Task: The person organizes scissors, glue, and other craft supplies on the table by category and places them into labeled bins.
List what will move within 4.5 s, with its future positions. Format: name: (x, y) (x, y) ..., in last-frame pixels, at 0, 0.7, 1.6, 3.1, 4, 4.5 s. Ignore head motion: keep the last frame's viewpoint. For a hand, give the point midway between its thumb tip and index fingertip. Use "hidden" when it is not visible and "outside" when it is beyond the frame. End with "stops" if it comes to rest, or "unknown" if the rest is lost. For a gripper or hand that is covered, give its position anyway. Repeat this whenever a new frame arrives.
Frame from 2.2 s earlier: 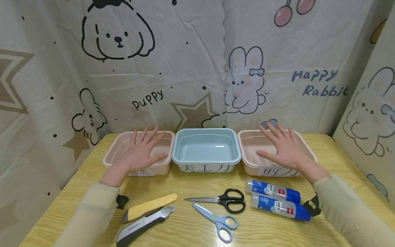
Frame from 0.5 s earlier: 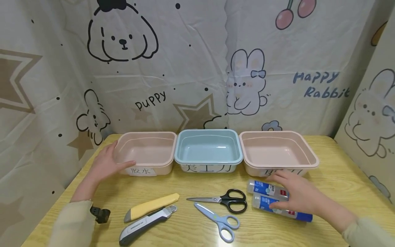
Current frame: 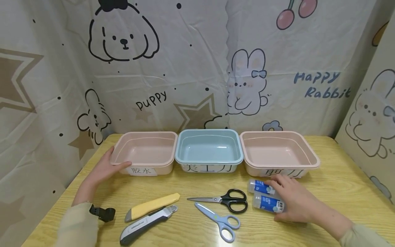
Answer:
clear glue bottle with blue cap: (281, 207) (280, 205) (252, 186) (172, 151) (148, 153) (146, 156)
right hand: (264, 197) (269, 202) (243, 185) (166, 151) (144, 151) (144, 154)

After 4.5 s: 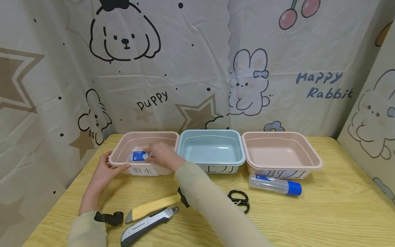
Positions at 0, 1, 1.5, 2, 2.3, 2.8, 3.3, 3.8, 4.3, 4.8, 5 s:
clear glue bottle with blue cap: (275, 185) (275, 185) (275, 185) (275, 185) (275, 185) (273, 185) (273, 185) (268, 188) (250, 185) (222, 167) (210, 162)
right hand: (145, 155) (164, 156) (187, 163) (217, 173) (235, 179) (264, 184) (273, 184) (269, 186) (251, 183) (225, 166) (213, 161)

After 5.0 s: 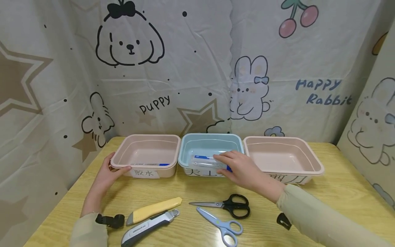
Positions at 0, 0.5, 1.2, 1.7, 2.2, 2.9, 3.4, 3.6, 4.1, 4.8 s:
clear glue bottle with blue cap: (211, 164) (192, 159) (171, 153) (159, 154) (155, 154) (153, 157) (157, 153) stops
right hand: (214, 164) (196, 157) (173, 151) (161, 151) (157, 150) (156, 151) (153, 165) (154, 175) (158, 200) (161, 202)

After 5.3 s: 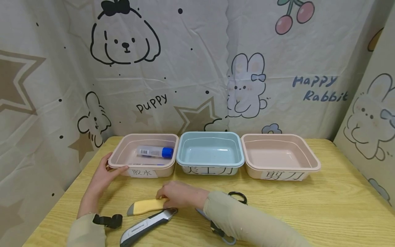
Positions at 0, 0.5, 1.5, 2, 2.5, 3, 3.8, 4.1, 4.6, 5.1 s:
yellow utility knife: (156, 204) (160, 199) (181, 173) (200, 156) (206, 151) (208, 151) (215, 156) stops
right hand: (161, 201) (165, 194) (189, 169) (206, 153) (212, 149) (213, 149) (214, 149) (207, 149) (183, 163) (163, 200)

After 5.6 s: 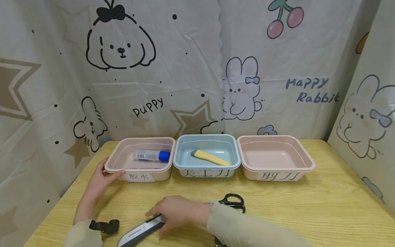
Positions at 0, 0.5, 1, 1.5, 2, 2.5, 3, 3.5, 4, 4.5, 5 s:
silver and black utility knife: (146, 229) (146, 229) (154, 219) (167, 196) (179, 173) (191, 158) (204, 152) (205, 158) (206, 162) stops
right hand: (153, 222) (156, 222) (164, 209) (177, 189) (188, 169) (200, 155) (209, 151) (210, 156) (214, 153) (215, 156) (217, 177)

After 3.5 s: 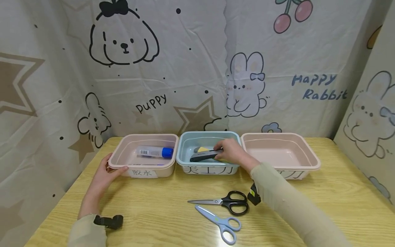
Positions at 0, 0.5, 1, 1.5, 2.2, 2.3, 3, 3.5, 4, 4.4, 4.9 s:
black-handled scissors: (223, 202) (223, 202) (223, 202) (223, 202) (223, 202) (223, 202) (228, 201) (235, 186) (241, 177) (253, 162) (265, 150)
right hand: (213, 153) (217, 151) (218, 153) (221, 175) (218, 201) (219, 203) (228, 201) (233, 186) (239, 177) (250, 163) (263, 151)

